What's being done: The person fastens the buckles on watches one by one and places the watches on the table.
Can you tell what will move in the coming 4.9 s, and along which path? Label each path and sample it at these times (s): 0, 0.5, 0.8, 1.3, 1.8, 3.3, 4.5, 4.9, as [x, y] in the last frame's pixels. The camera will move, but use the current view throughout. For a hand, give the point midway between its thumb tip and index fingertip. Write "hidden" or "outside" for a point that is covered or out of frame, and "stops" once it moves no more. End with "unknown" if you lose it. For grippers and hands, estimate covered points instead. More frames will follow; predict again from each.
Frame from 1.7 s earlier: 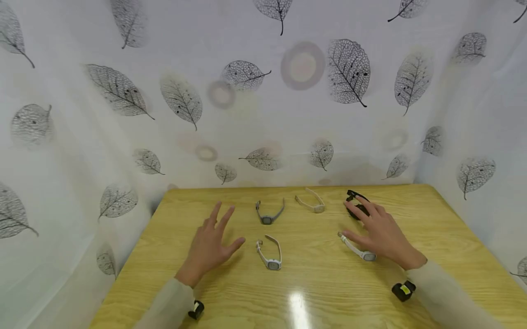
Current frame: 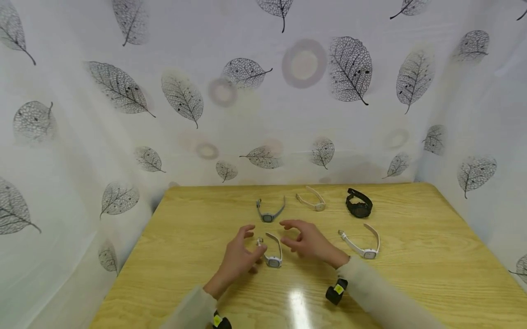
white wristwatch: [273, 260] [273, 260] [273, 260] [273, 260] [276, 258] [286, 243] [288, 249] [291, 245]
left hand: [260, 237] [261, 239] [262, 241] [263, 245] [265, 243] [272, 221] [279, 225] [278, 221]
right hand: [280, 233] [274, 238] [273, 240] [274, 243] [277, 239] [295, 219] [297, 224] [298, 226]

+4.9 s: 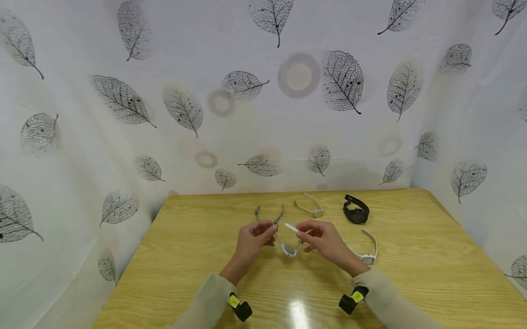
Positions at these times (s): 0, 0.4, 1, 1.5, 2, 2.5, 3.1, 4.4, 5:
left hand: [276, 226] [280, 225] [284, 228] [285, 231] [284, 228] [283, 230] [284, 231] stops
right hand: [296, 232] [294, 232] [293, 231] [291, 232] [291, 233] [290, 236] [289, 237] [290, 238] [288, 221]

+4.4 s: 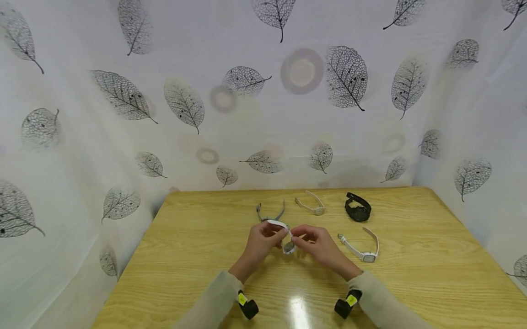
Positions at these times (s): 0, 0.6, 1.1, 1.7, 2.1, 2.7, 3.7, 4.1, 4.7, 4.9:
right hand: [291, 236] [290, 218] [279, 221] [282, 221] [287, 218] [292, 215] [294, 213] [293, 216] [291, 218] [291, 219]

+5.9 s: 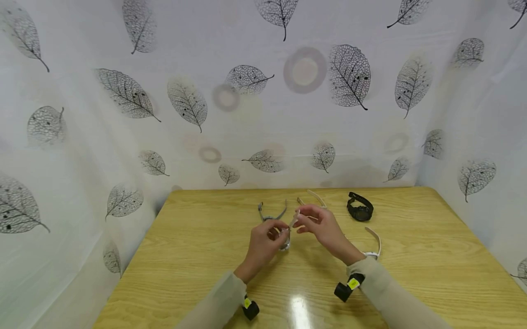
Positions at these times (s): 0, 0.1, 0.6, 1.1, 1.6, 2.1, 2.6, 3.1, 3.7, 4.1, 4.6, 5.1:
right hand: [297, 215] [296, 215] [295, 215] [292, 216] [290, 217] [292, 214] [290, 216] [290, 223] [289, 229] stops

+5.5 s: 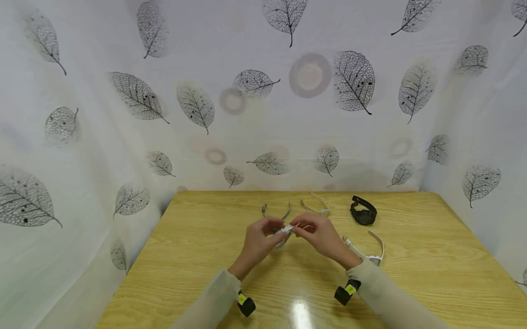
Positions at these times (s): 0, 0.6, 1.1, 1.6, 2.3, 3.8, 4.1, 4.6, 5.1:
left hand: [286, 229] [283, 229] [283, 228] [283, 228] [282, 228] [279, 217] [281, 218] [283, 234] [281, 237]

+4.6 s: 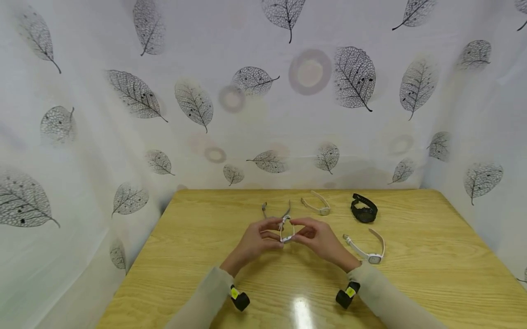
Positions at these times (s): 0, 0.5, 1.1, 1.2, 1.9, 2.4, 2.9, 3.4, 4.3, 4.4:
white wristwatch: [287, 235] [284, 239] [283, 243] stops
left hand: [283, 232] [281, 236] [279, 239] [279, 240] [277, 240] [277, 238] [276, 239] [279, 229] [296, 224] [301, 225]
right hand: [291, 231] [288, 234] [286, 238] [285, 238] [283, 239] [282, 238] [284, 236] [303, 228] [347, 223] [353, 223]

